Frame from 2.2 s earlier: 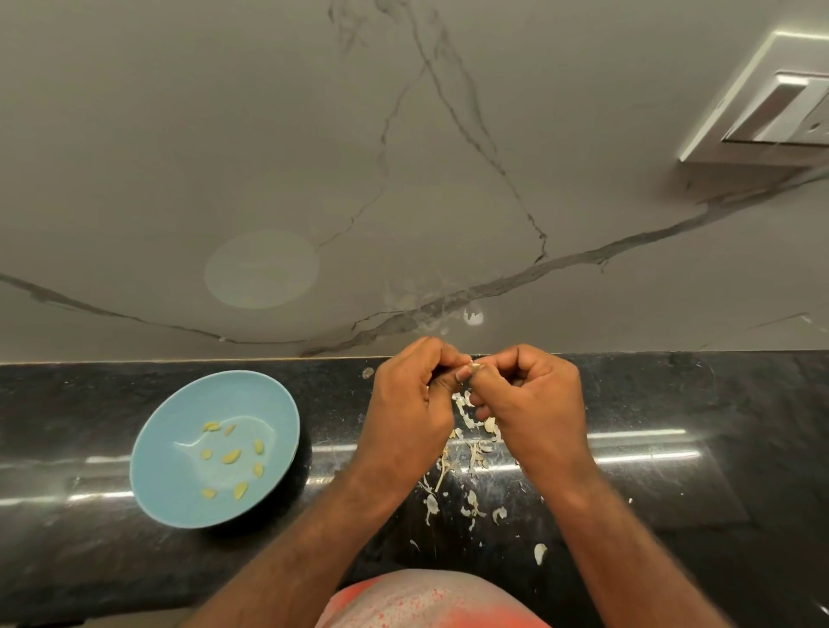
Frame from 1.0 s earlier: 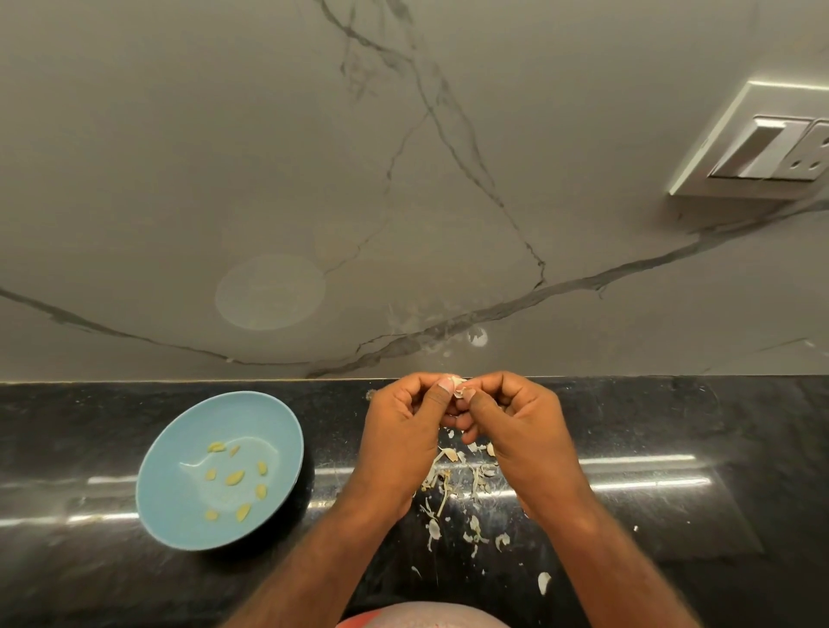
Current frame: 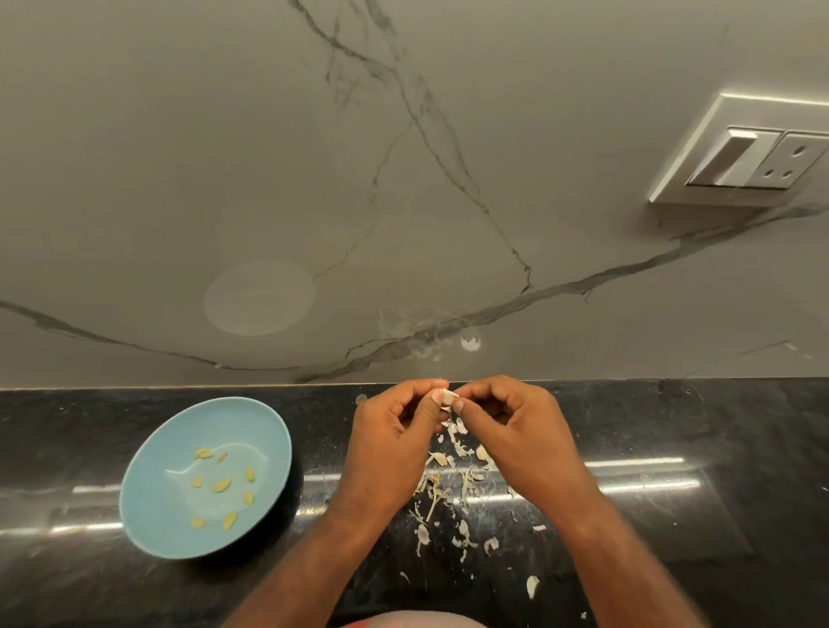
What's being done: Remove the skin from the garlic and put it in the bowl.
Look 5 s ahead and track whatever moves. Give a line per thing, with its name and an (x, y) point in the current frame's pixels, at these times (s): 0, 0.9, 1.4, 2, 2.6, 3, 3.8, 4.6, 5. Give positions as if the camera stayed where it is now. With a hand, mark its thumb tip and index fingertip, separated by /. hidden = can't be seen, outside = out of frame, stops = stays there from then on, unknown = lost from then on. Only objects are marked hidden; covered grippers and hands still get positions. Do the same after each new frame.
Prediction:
garlic clove: (447, 398) (457, 405) (451, 413) (481, 414) (500, 457) (494, 443) (463, 425) (470, 441) (465, 424)
left hand: (439, 394)/(450, 381) (448, 408)/(459, 402) (442, 406)/(453, 399) (472, 418)/(479, 398) (500, 467)/(503, 444) (488, 445)/(482, 431) (463, 437)/(461, 416) (472, 447)/(476, 425) (463, 434)/(467, 417)
right hand: (454, 401)/(450, 398) (464, 399)/(463, 405) (452, 422)/(446, 407) (485, 425)/(488, 424) (510, 459)/(506, 459) (515, 455)/(505, 450) (485, 437)/(468, 419) (470, 452)/(472, 447) (462, 436)/(465, 445)

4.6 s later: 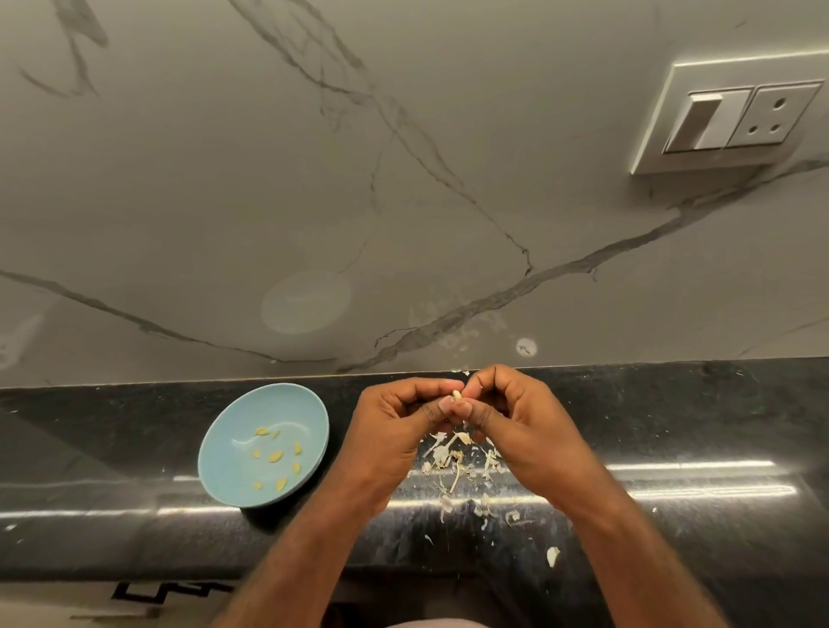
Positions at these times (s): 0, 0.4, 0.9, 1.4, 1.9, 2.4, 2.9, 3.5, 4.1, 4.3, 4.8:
garlic clove: (456, 396) (454, 384) (448, 386) (447, 384) (461, 385) (475, 385) (467, 383) (454, 377) (458, 386) stops
left hand: (458, 401)/(464, 385) (452, 392)/(457, 379) (448, 388)/(448, 385) (439, 387)/(445, 379) (452, 382)/(458, 379) (472, 395)/(475, 383) (456, 387)/(460, 381) (446, 382)/(457, 372) stops
right hand: (452, 403)/(458, 401) (452, 394)/(454, 401) (454, 395)/(452, 385) (481, 381)/(478, 362) (462, 385)/(457, 386) (474, 386)/(472, 389) (471, 385)/(470, 386) (486, 384)/(480, 363) (464, 391)/(458, 390) (463, 389)/(454, 387) (457, 389)/(454, 389)

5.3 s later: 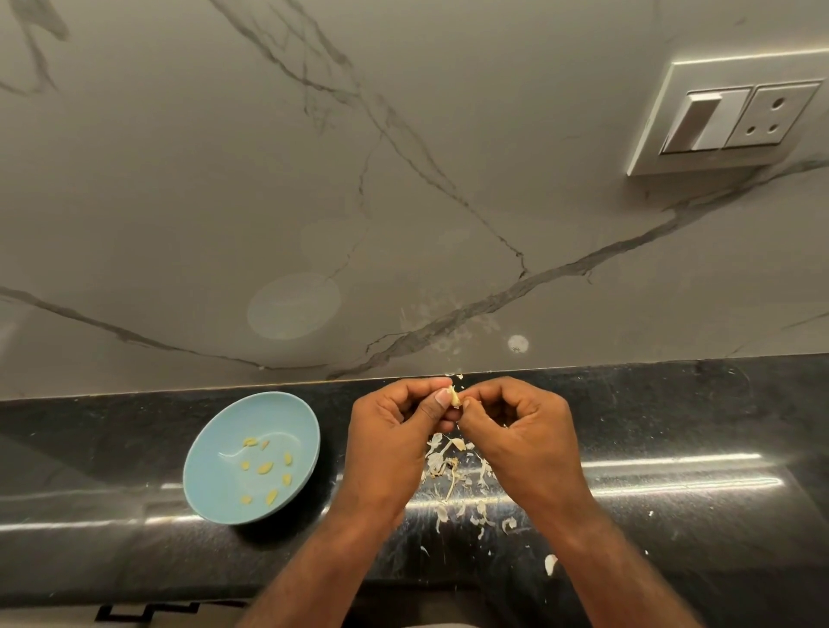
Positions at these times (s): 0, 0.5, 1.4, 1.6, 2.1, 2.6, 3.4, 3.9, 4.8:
garlic clove: (453, 396) (456, 393) (461, 401) (461, 394) (456, 396) (467, 386) (476, 378) (465, 392) (469, 388)
left hand: (445, 397)/(452, 382) (451, 401)/(459, 382) (456, 398)/(457, 389) (450, 393)/(458, 391) (450, 391)/(461, 396) (449, 395)/(452, 407) (466, 388)/(467, 384) (469, 392)/(475, 395) (465, 389)/(472, 391)
right hand: (457, 399)/(453, 401) (457, 400)/(459, 407) (465, 401)/(460, 395) (468, 400)/(465, 388) (467, 402)/(457, 381) (469, 399)/(463, 385) (481, 387)/(470, 380) (470, 397)/(464, 389) (474, 393)/(466, 374)

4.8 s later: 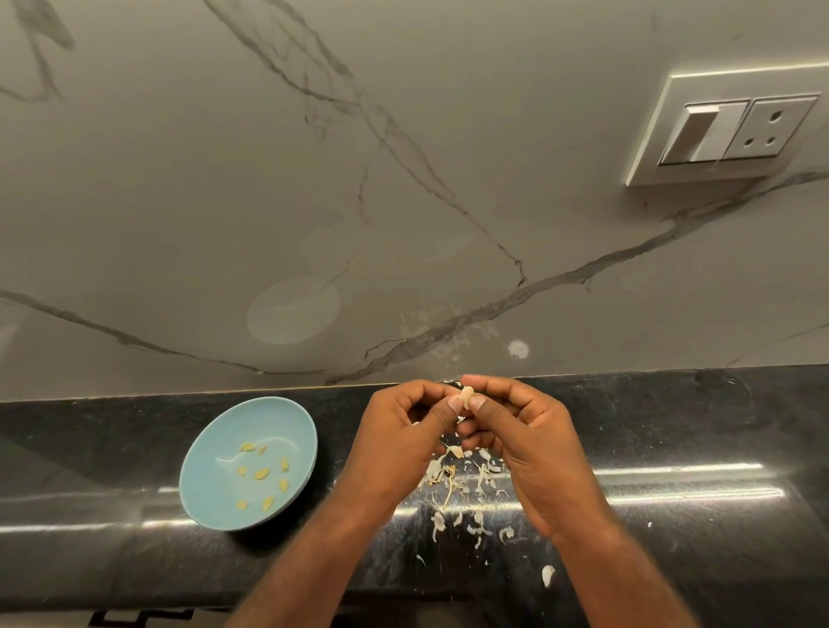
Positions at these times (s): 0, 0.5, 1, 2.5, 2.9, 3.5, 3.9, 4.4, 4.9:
left hand: (462, 398)/(469, 400) (455, 393)/(464, 395) (459, 396)/(467, 402) (450, 399)/(453, 407) (436, 388)/(453, 386) (461, 402)/(468, 403) (457, 403)/(462, 410) (429, 384)/(441, 412) (450, 385)/(454, 390)
right hand: (471, 402)/(463, 382) (467, 405)/(463, 387) (463, 409)/(462, 395) (462, 413)/(457, 391) (479, 405)/(474, 375) (474, 412)/(464, 390) (469, 418)/(458, 399) (476, 406)/(468, 379) (475, 402)/(478, 392)

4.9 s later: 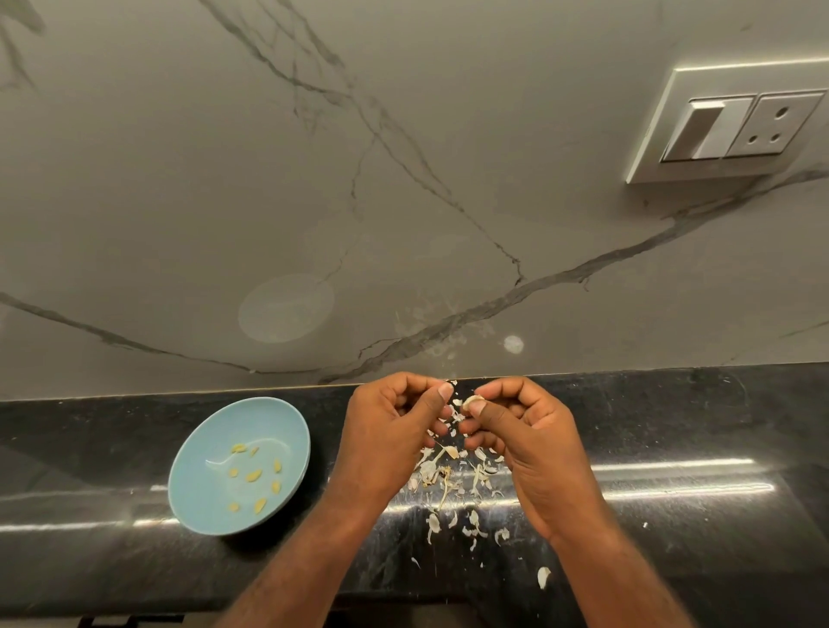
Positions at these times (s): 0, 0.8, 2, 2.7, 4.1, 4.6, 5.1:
left hand: (446, 388)/(449, 393) (457, 407)/(475, 395) (454, 400)/(457, 390) (456, 401)/(454, 384) (461, 401)/(454, 407) (459, 400)/(470, 397) (457, 408)/(468, 411)
right hand: (471, 405)/(474, 395) (474, 398)/(474, 392) (475, 392)/(470, 400) (467, 399)/(464, 360) (478, 397)/(465, 384) (478, 397)/(475, 375) (473, 406)/(468, 392)

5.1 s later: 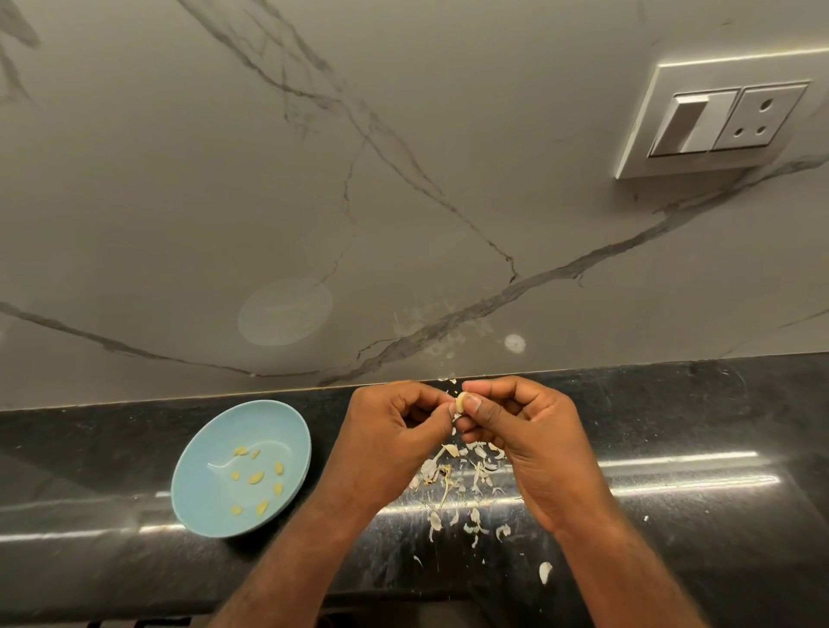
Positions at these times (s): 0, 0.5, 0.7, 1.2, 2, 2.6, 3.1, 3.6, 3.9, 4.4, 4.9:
garlic clove: (461, 401) (460, 397) (458, 404) (458, 401) (456, 390) (453, 402) (456, 396) (427, 416) (397, 434) (288, 451) (236, 479)
left hand: (453, 405)/(463, 407) (452, 404)/(451, 414) (441, 400)/(444, 409) (430, 386)/(440, 395) (459, 400)/(433, 350) (453, 415)/(441, 377) (454, 402)/(425, 365) (426, 429)/(413, 402) (389, 445)/(375, 421) (341, 494)/(359, 513) (360, 478)/(370, 471)
right hand: (469, 403)/(464, 389) (458, 406)/(458, 384) (460, 412)/(464, 373) (464, 402)/(458, 388) (495, 378)/(488, 378) (467, 405)/(455, 391) (471, 390)/(463, 384) (428, 418)/(422, 424) (398, 411)/(398, 451) (276, 422)/(265, 429) (439, 400)/(437, 430)

